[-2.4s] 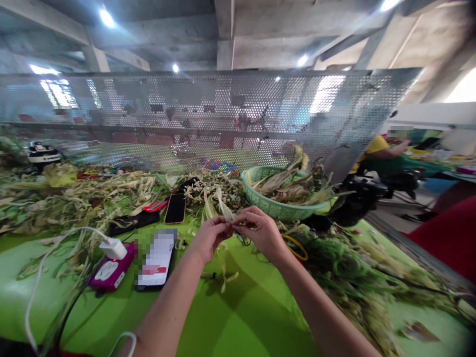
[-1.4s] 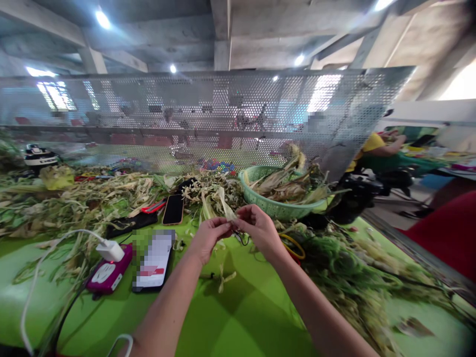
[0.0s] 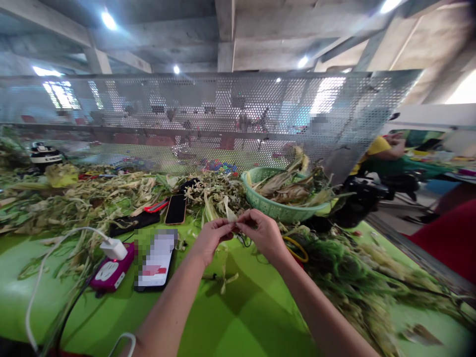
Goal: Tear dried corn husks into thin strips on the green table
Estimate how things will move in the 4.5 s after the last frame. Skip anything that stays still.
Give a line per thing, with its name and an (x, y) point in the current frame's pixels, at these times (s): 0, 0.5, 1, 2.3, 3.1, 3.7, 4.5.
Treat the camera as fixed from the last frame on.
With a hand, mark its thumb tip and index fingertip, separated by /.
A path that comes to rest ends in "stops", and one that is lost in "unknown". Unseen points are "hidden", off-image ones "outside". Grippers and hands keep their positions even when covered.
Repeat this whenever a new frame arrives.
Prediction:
left hand: (237, 225)/(235, 226) (239, 225)/(239, 226) (233, 221)/(232, 226) (236, 224)/(233, 227) (229, 219)/(228, 223) (234, 224)/(230, 226) (236, 225)/(235, 226)

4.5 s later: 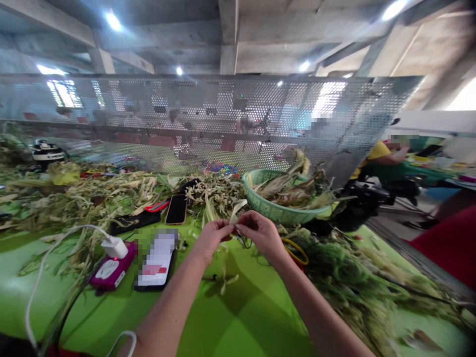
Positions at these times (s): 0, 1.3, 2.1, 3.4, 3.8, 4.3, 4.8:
pale dried corn husk strip: (234, 215) (233, 215) (233, 216) (238, 217) (241, 219) (240, 222) (232, 225)

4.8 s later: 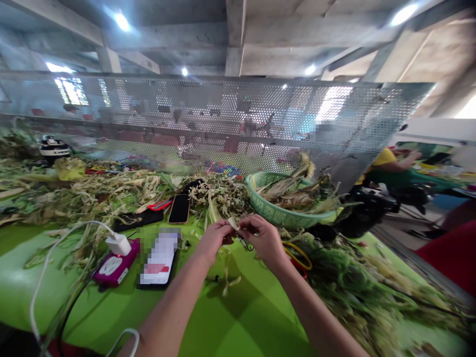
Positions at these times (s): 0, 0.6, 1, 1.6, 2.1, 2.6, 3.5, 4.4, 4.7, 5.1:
pale dried corn husk strip: (236, 226) (245, 222) (244, 225) (243, 225) (242, 219) (238, 214) (241, 222) (241, 220) (237, 222) (240, 224)
right hand: (240, 230)/(238, 228) (243, 226)/(243, 223) (241, 225)/(243, 226) (251, 217)/(252, 221) (264, 221)/(264, 216) (238, 226)/(232, 224) (242, 231)/(243, 232) (246, 227)/(248, 226) (241, 232)/(238, 229) (242, 231)/(244, 231)

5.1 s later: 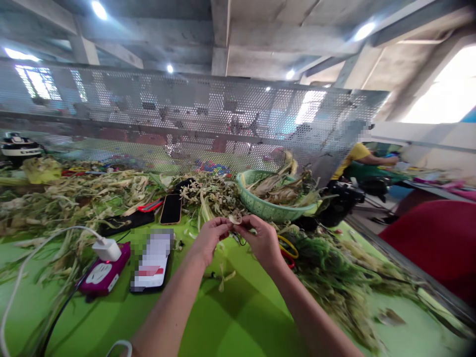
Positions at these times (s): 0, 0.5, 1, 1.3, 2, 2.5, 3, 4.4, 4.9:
right hand: (236, 227)/(237, 226) (241, 221)/(244, 223) (242, 220)/(242, 224) (241, 221)/(242, 226) (243, 220)/(243, 225) (237, 223)/(236, 224) (240, 227)/(235, 223) (239, 222)/(238, 225) (239, 226)/(236, 225)

